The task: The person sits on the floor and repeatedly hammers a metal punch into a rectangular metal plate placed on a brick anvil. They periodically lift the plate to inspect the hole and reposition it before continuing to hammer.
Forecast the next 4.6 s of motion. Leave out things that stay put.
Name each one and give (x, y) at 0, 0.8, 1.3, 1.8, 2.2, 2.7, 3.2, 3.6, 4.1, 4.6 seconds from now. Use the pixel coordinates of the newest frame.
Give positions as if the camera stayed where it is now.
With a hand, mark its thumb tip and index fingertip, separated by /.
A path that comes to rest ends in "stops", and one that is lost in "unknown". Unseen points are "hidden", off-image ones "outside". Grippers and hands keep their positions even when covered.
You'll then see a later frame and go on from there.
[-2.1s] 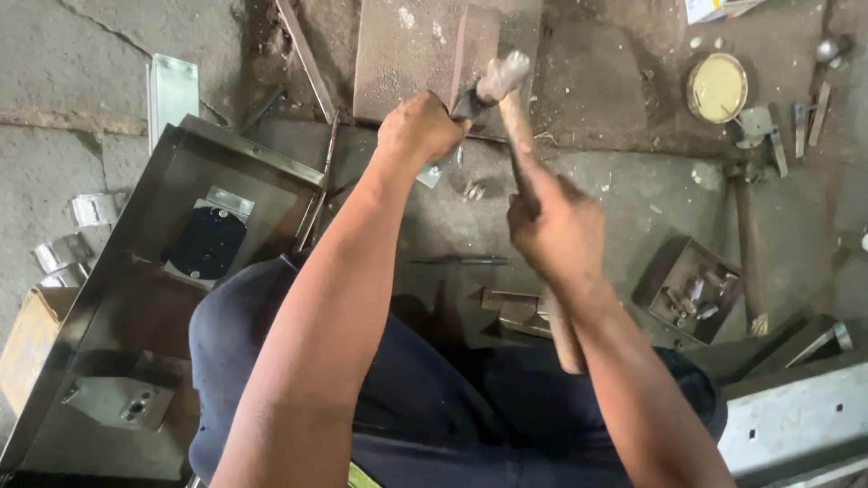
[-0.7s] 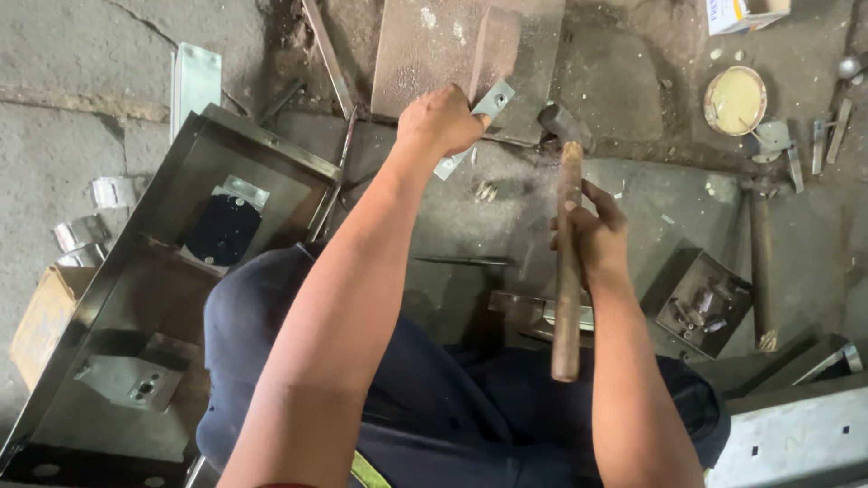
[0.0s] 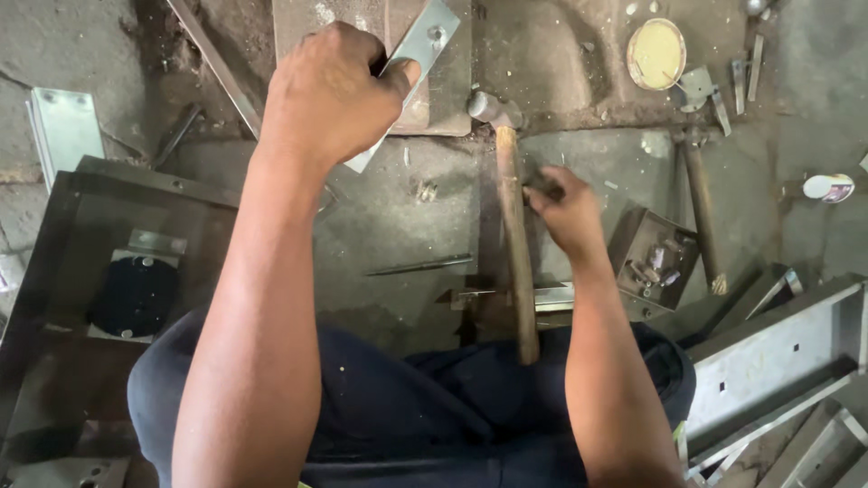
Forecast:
rectangular metal plate with holes: (403, 79) (423, 75) (349, 74) (353, 95) (365, 95) (373, 96) (373, 100) (367, 107) stops
hollow cylindrical metal die: (426, 191) (426, 191) (426, 191) (426, 191) (426, 191) (426, 191) (426, 191) (415, 197) (410, 75) (396, 75)
short solid steel punch: (540, 184) (460, 157) (418, 80) (403, 81) hidden hidden hidden hidden hidden hidden
left hand: (409, 69)/(374, 88) (413, 69)/(402, 73) (357, 47)/(336, 60) (357, 71)/(347, 88) (361, 87)/(350, 109) (379, 84)/(357, 94) (366, 102)/(350, 94) (375, 96)/(345, 92) (377, 100)/(349, 98) (374, 96)/(347, 101)
right hand: (531, 196)/(543, 174) (473, 167)/(467, 151) (410, 95)/(416, 65) (399, 95)/(404, 63) (398, 92)/(399, 80) (403, 94)/(400, 72) (394, 92)/(397, 68) (421, 208)/(421, 184) (398, 89)/(403, 61) (457, 122)/(494, 72)

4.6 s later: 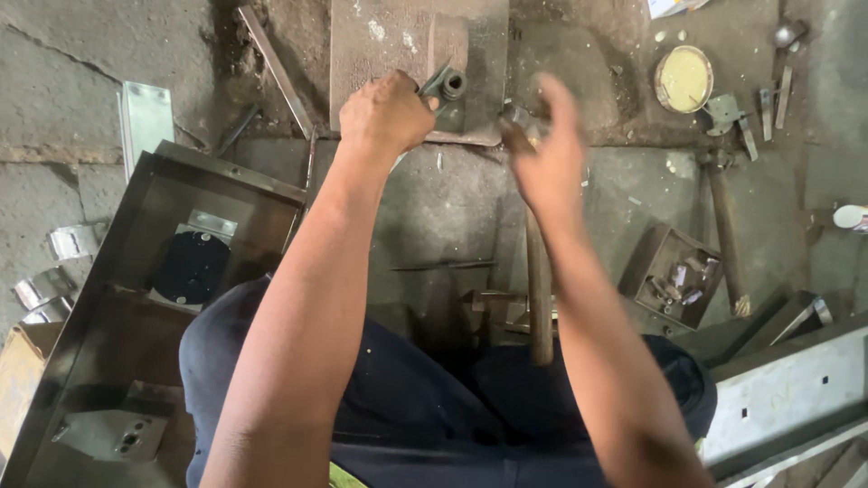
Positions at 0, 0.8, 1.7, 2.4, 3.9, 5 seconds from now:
ball-peen hammer with wooden handle: (537, 237) (523, 196) (532, 197) (524, 271) (496, 271) (580, 202)
rectangular metal plate with holes: (422, 108) (424, 104) (425, 108) (430, 119) (435, 115) (437, 125)
hollow cylindrical metal die: (453, 85) (453, 85) (453, 85) hidden (464, 88) (480, 200)
left hand: (432, 102)/(407, 107) (435, 99)/(414, 100) (437, 106)/(408, 103) (430, 115)/(414, 111) (442, 110)/(421, 118) (440, 113)/(427, 115)
right hand: (507, 129)/(545, 84) (517, 222)/(531, 147) (517, 224)/(533, 155) (510, 274)/(531, 223) (464, 99)/(465, 65) (559, 237)/(598, 166)

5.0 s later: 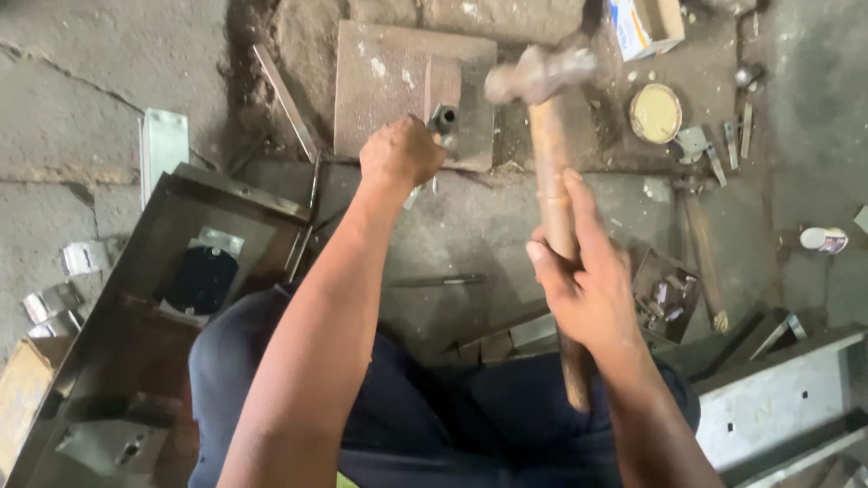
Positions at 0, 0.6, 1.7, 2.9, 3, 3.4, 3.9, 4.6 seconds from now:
ball-peen hammer with wooden handle: (557, 217) (553, 261) (513, 303) (530, 191) (518, 198) (529, 206) (541, 275) (495, 154)
rectangular metal plate with holes: (429, 152) (425, 148) (424, 149) (432, 132) (431, 138) (430, 140) (413, 115) (413, 97)
left hand: (431, 141)/(419, 144) (427, 137)/(412, 145) (430, 137)/(412, 140) (426, 141)/(418, 138) (427, 144)/(419, 149) (433, 132)/(411, 132) (420, 108)/(409, 101) (403, 102)/(398, 98)
right hand: (541, 250)/(573, 185) (532, 245)/(566, 179) (487, 219)/(503, 194) (514, 199)/(523, 132) (508, 205)/(510, 135) (512, 207)/(524, 142) (522, 254)/(546, 204) (488, 160)/(495, 101)

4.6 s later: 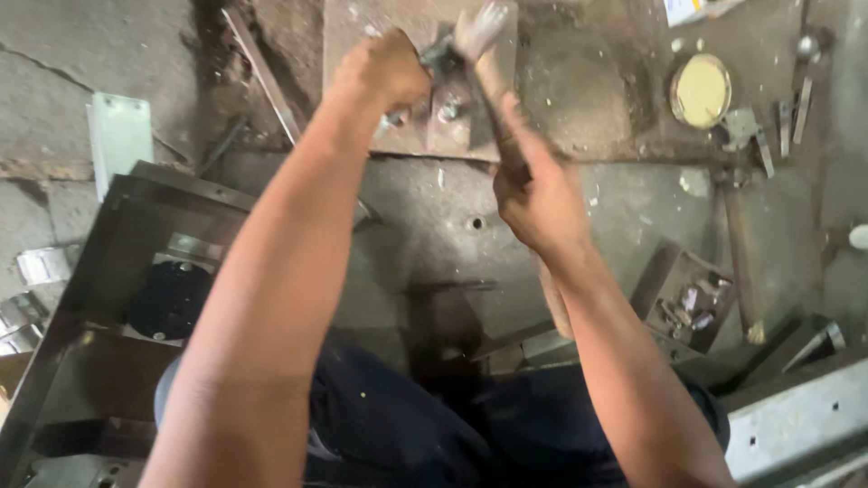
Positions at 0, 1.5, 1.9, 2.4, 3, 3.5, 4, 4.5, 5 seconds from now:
ball-peen hammer with wooden handle: (515, 163) (533, 263) (533, 263) (533, 263) (533, 263) (533, 263) (529, 256) (586, 213) (554, 134)
rectangular metal plate with holes: (418, 79) (392, 117) (433, 123) (441, 152) (452, 143) (454, 141) (449, 165) (390, 85) (443, 81)
hollow cylindrical metal die: (476, 224) (476, 224) (479, 224) (500, 136) (456, 114) stops
short solid steel punch: (449, 111) (449, 115) (515, 197) (513, 172) (511, 142) (528, 127) hidden hidden hidden
left hand: (406, 86)/(401, 80) (406, 104)/(389, 128) (428, 144)/(426, 120) (420, 178)/(418, 146) (453, 169)/(441, 157) (468, 157)/(443, 152) (480, 200)/(433, 159) (399, 64)/(415, 90) (437, 87)/(432, 104)
right hand: (506, 164)/(517, 95) (444, 143)/(465, 104) (503, 199)/(500, 191) (478, 149)/(485, 119) (509, 156)/(507, 135) (545, 128)/(541, 119) (514, 237)/(541, 238) (549, 229)/(568, 192) (531, 198)/(559, 117)

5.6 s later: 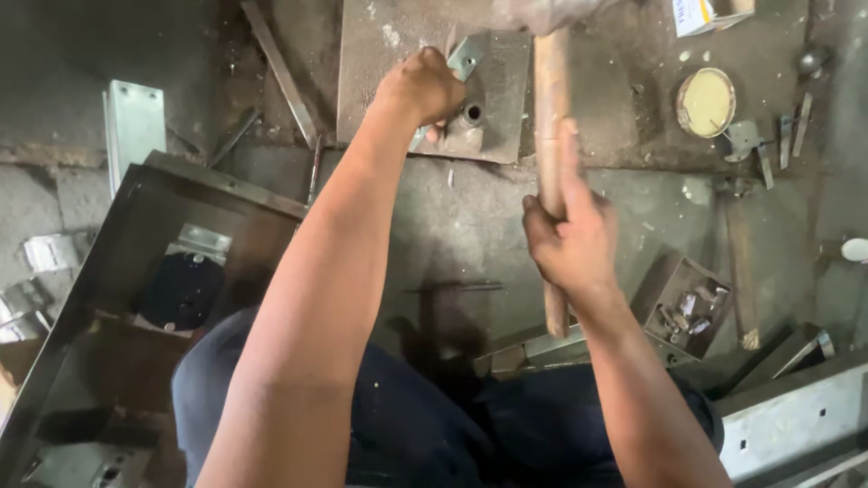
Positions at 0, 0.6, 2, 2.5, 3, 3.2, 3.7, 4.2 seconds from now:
ball-peen hammer with wooden handle: (552, 149) (557, 260) (533, 271) stops
rectangular metal plate with holes: (450, 79) (461, 86) (458, 151) (403, 148) (427, 146) (436, 150) (451, 130) (464, 146)
hollow cylindrical metal die: (472, 114) (472, 114) (472, 114) (472, 114) (504, 152) (481, 152) (479, 155) hidden
short solid steel punch: hidden hidden (529, 125) hidden hidden hidden (508, 155) hidden
left hand: (449, 98)/(443, 113) (462, 126)/(439, 66) (423, 165)/(447, 134) (380, 181)/(376, 153) (425, 178)/(404, 147) (431, 171)/(411, 144) (445, 148)/(427, 126) (476, 149)/(463, 131)
right hand: (531, 209)/(551, 137) (551, 248)/(561, 207) (535, 122)/(531, 99) (466, 188)/(492, 154) (480, 157)/(491, 134) (464, 157)/(481, 126) (483, 154)/(496, 139) (526, 147)/(523, 154)

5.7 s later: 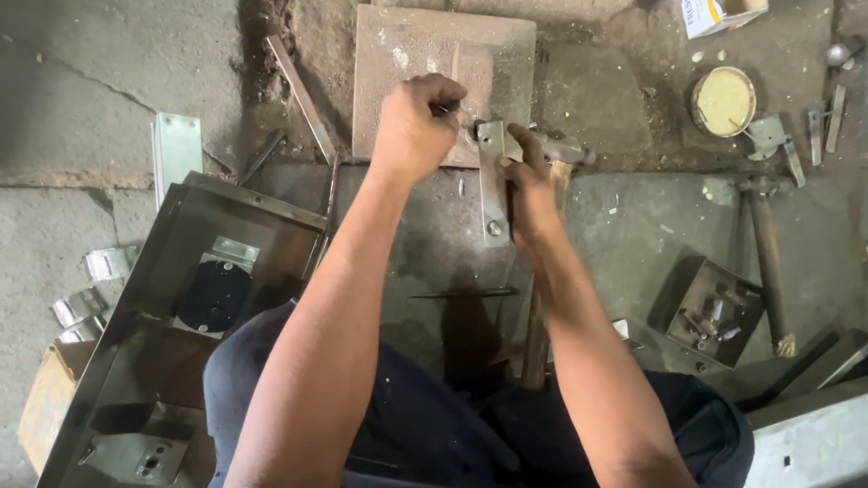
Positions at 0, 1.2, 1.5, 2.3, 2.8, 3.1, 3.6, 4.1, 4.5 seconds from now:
ball-peen hammer with wooden handle: (545, 264) (545, 264) (545, 264) (557, 276) (557, 263) (561, 271) (564, 270) (570, 253) (563, 311)
rectangular metal plate with holes: (494, 183) (483, 176) (483, 185) (479, 185) (484, 170) (481, 175) (473, 177) (475, 173) (465, 173)
short solid steel punch: (445, 108) (499, 120) (497, 131) (488, 128) (487, 124) (491, 129) (484, 124) stops
left hand: (455, 115)/(458, 93) (490, 132)/(497, 107) (488, 143)/(497, 115) (487, 145)/(483, 124) (491, 139)/(484, 128) (488, 138)/(487, 127) (485, 140)/(481, 119) (487, 141)/(480, 120) (479, 138)/(483, 107)
right hand: (504, 167)/(507, 130) (495, 149)/(500, 129) (494, 146)/(494, 129) (534, 244)/(550, 227) (540, 268)/(558, 220) (545, 270)/(561, 221) (552, 287)/(573, 246) (542, 271)/(554, 234) (553, 277)/(573, 232)

